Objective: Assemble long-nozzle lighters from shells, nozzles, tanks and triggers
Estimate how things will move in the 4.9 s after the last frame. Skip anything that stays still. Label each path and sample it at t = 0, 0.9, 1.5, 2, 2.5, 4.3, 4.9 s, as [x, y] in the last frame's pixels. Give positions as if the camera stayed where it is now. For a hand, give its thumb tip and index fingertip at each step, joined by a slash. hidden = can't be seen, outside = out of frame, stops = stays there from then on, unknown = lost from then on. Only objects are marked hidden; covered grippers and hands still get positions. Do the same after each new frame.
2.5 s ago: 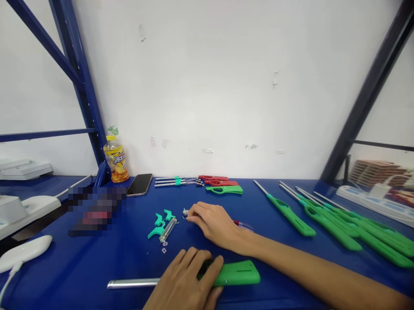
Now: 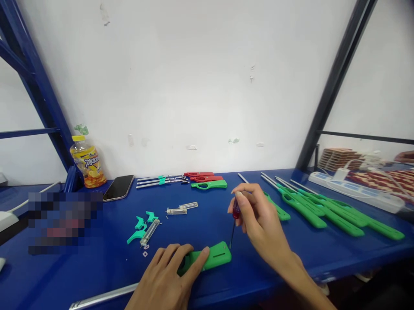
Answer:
red-handled screwdriver: [235, 217] [231, 216] [229, 219] [229, 217] [227, 223] [228, 225] [228, 221]
right hand: [237, 194]/[233, 194] [234, 196]/[231, 195] [227, 204]/[218, 197] [224, 209]/[217, 195] [228, 209]/[218, 202] [231, 210]/[221, 205] [226, 212]/[218, 198]

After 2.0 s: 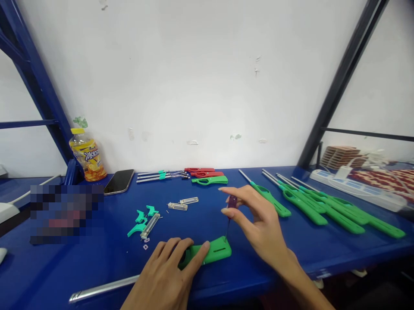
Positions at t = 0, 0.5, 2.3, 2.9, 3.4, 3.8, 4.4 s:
right hand: [225, 205]/[219, 190] [230, 205]/[220, 197] [233, 206]/[223, 201] [228, 207]/[220, 193] [233, 204]/[221, 194] [237, 204]/[224, 195] [234, 205]/[225, 199]

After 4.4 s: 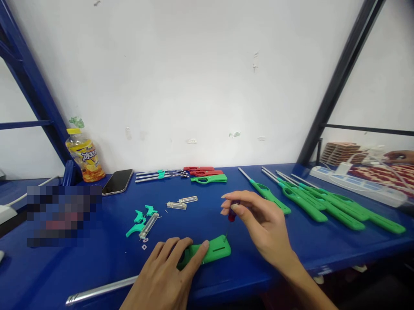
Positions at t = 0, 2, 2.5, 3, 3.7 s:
red-handled screwdriver: [231, 219] [232, 214] [231, 212] [232, 211] [217, 220]
right hand: [232, 204]/[223, 198] [229, 198]/[223, 196] [227, 201]/[223, 189] [228, 205]/[229, 199] [216, 219]/[214, 219]

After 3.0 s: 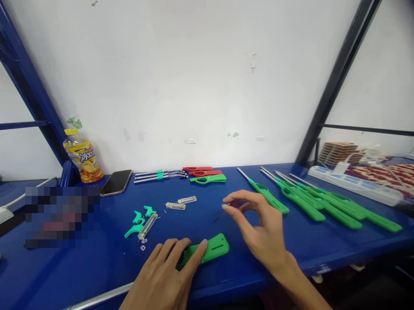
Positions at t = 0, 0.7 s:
red-handled screwdriver: [230, 211] [215, 220]
right hand: [227, 205]/[227, 199] [214, 219]/[213, 219]

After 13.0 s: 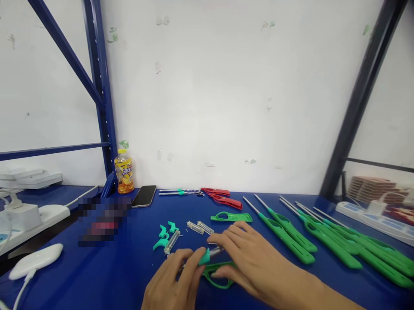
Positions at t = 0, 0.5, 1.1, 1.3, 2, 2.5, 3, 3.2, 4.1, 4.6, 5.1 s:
metal nozzle with teal collar and wires: [203, 257] [199, 254] [199, 264] [194, 262] [190, 261] [189, 264] [189, 265] [188, 265] [188, 264] [187, 275] [188, 276]
green lighter shell half: [221, 274] [227, 271] [227, 274] [229, 272] [231, 271] stops
left hand: [196, 267]/[202, 249] [192, 262]/[204, 241] [197, 267]/[208, 254] [193, 264]/[203, 253] [190, 262]/[198, 252] [193, 264]/[198, 258] [192, 265]/[197, 265] [191, 264]/[198, 261] [192, 263]/[196, 259] [189, 274]/[199, 272] [192, 273]/[199, 270]
right hand: [212, 272]/[210, 245] [223, 253]/[216, 248] [222, 261]/[216, 260] [225, 262]/[218, 249] [238, 260]/[236, 257] [236, 266]/[237, 265] [236, 265]/[237, 268] [235, 265]/[237, 269] [236, 265]/[237, 270] [238, 268]/[240, 274] [237, 268]/[239, 275]

